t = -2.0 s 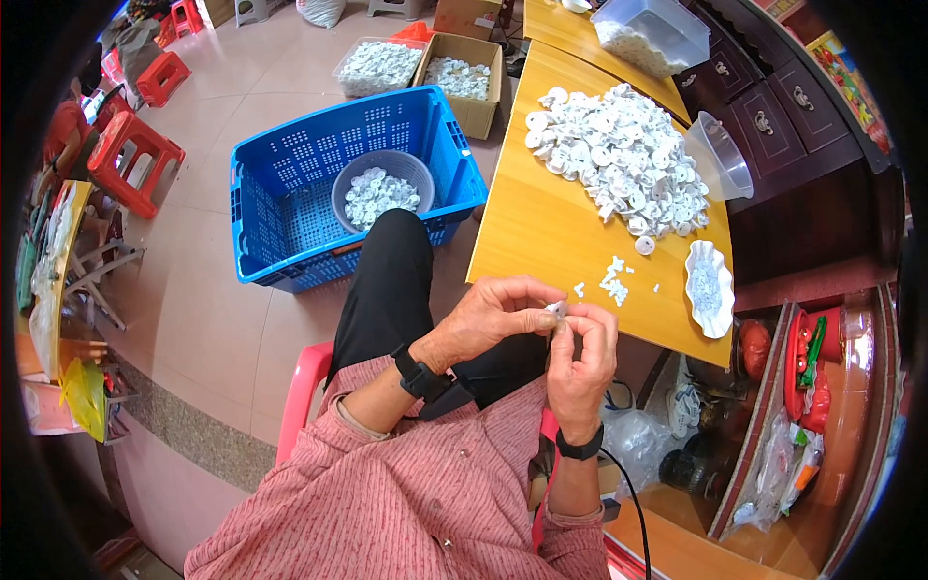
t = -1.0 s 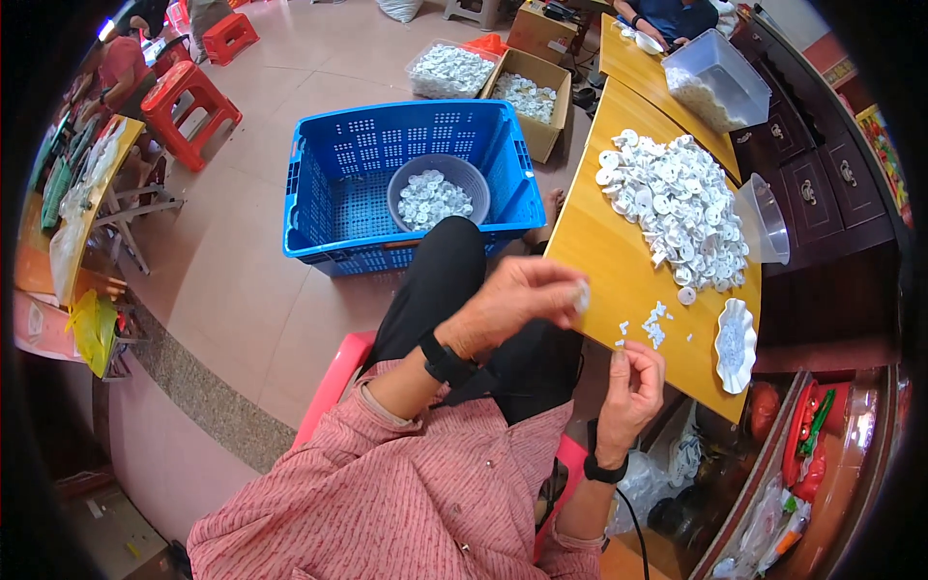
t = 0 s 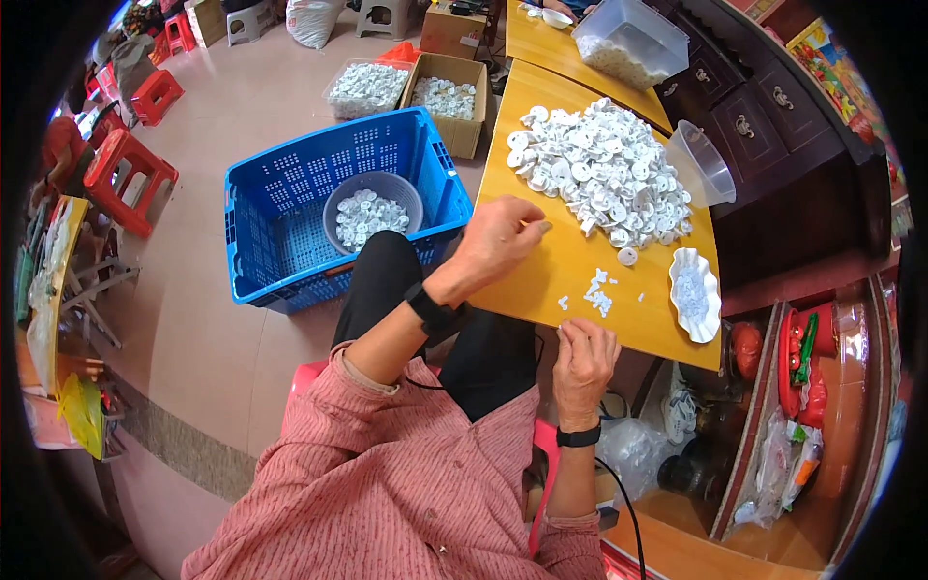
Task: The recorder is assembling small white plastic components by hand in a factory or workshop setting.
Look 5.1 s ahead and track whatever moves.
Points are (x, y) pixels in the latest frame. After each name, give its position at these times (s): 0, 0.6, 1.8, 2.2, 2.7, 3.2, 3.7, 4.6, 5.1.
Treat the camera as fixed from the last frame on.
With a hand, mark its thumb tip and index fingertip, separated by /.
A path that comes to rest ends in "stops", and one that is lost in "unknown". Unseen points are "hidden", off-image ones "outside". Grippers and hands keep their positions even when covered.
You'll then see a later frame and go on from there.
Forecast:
white plastic disc: hidden hidden (556, 290) (547, 296) (549, 314) (542, 315) stops
left hand: (543, 223)/(536, 214) (579, 233)/(584, 229) (544, 278)/(558, 275) (533, 292)/(545, 277) (538, 320)/(551, 298) (534, 320)/(548, 298) stops

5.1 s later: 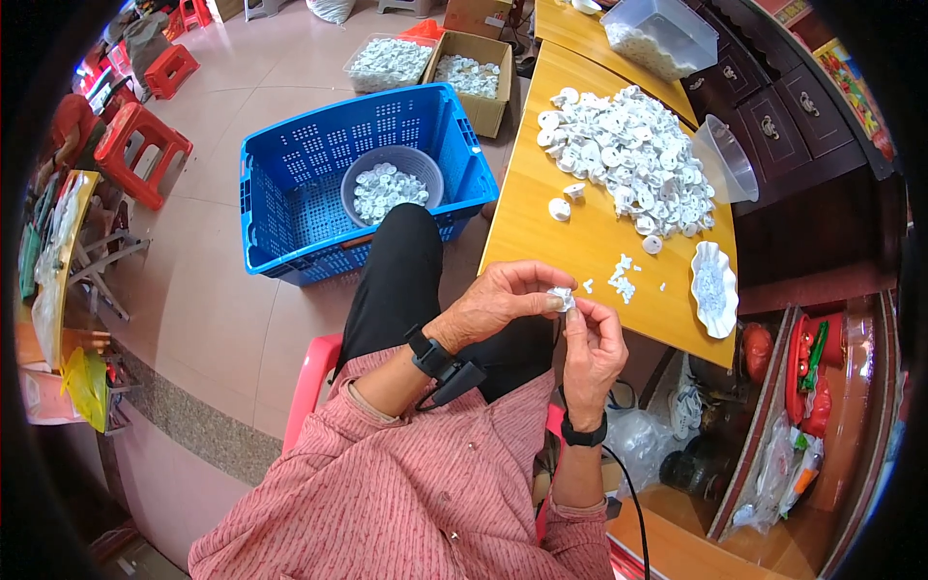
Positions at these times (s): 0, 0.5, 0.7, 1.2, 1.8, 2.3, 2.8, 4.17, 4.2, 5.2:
white plastic disc: (561, 299) (562, 300) (562, 299) (562, 297) (564, 299) (526, 248) (516, 250) (535, 277) stops
left hand: (556, 300)/(570, 283) (555, 298)/(570, 282) (556, 300)/(570, 283) (554, 304)/(570, 279) (555, 310)/(571, 283) (510, 252)/(528, 225) (492, 240)/(516, 225) (515, 268)/(535, 259) unknown
right hand: (573, 311)/(577, 306) (572, 311)/(576, 306) (572, 311)/(575, 306) (576, 310)/(579, 305) (578, 311)/(579, 307) (532, 322)/(533, 319) (506, 325)/(510, 322) (546, 293)/(552, 290) stops

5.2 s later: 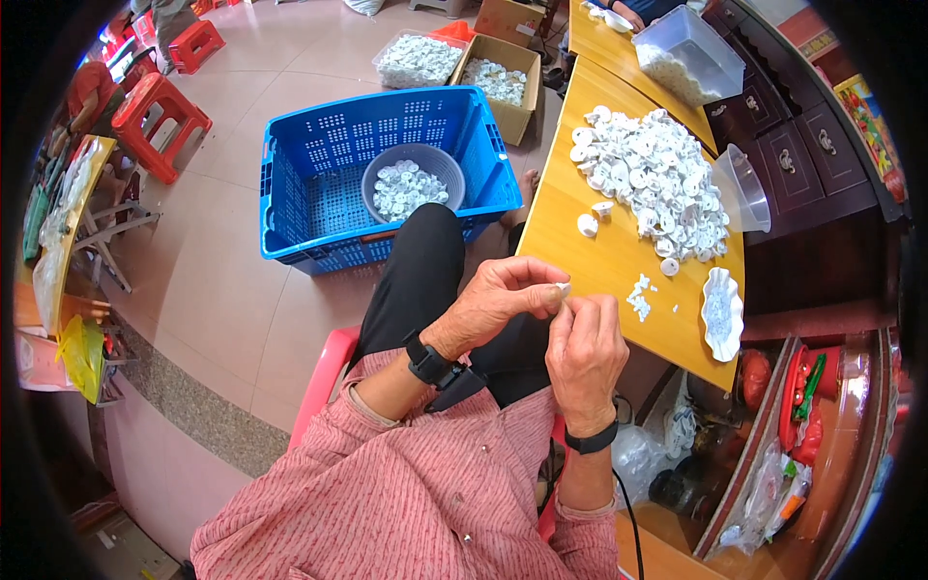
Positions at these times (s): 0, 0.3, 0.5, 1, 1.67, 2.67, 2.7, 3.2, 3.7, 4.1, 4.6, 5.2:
left hand: (553, 292)/(562, 278) (551, 288)/(561, 276) (551, 290)/(562, 278) (552, 293)/(562, 280) (548, 286)/(561, 277) (548, 278)/(558, 280) (548, 278)/(558, 280) (543, 269)/(554, 280) (544, 270)/(554, 281) (546, 273)/(554, 284) (547, 269)/(552, 288) (554, 275)/(556, 288)

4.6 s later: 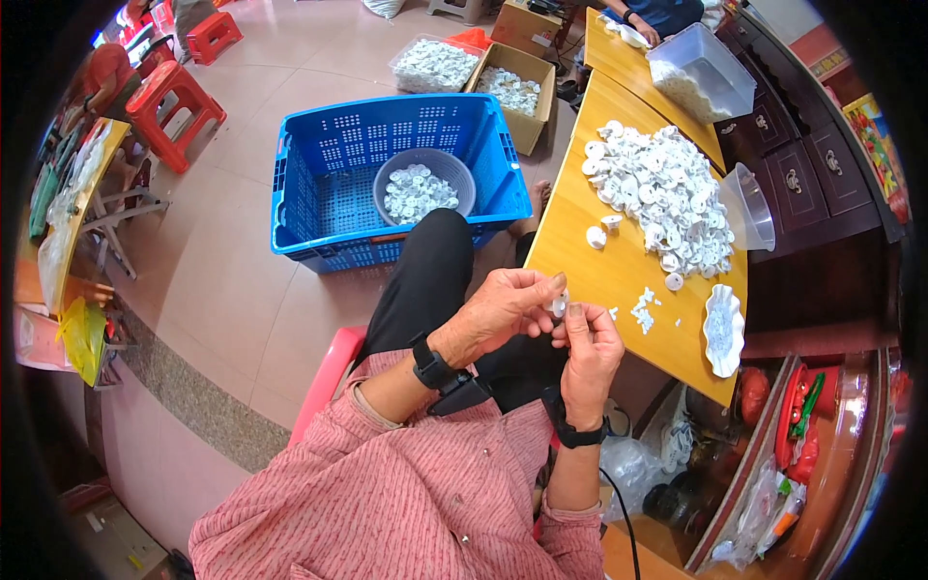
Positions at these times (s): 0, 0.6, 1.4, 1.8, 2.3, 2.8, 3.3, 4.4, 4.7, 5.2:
left hand: (554, 278)/(559, 297) (561, 284)/(562, 297) (455, 144)/(455, 148) (523, 248)/(525, 256) (470, 234)/(474, 238) (470, 239)/(473, 243) (475, 241)/(480, 244) (491, 249)/(495, 253) stops
right hand: (574, 307)/(568, 310) (571, 308)/(568, 312) (568, 326)/(567, 332) (577, 328)/(575, 333) (568, 330)/(567, 321) outside outside outside outside (675, 522)/(679, 543)

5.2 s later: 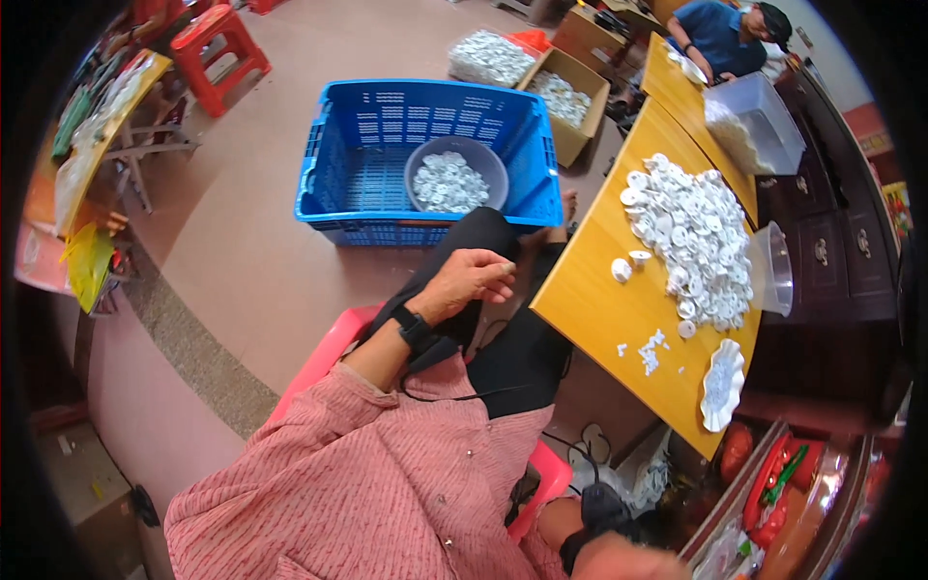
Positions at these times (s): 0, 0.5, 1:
white plastic disc: (621, 270) (621, 270) (600, 296)
left hand: (508, 264)/(511, 269) (514, 260)/(519, 260) (545, 296)/(552, 287)
right hand: (636, 573)/outside (633, 299)/(641, 266) (602, 308)/(612, 296)

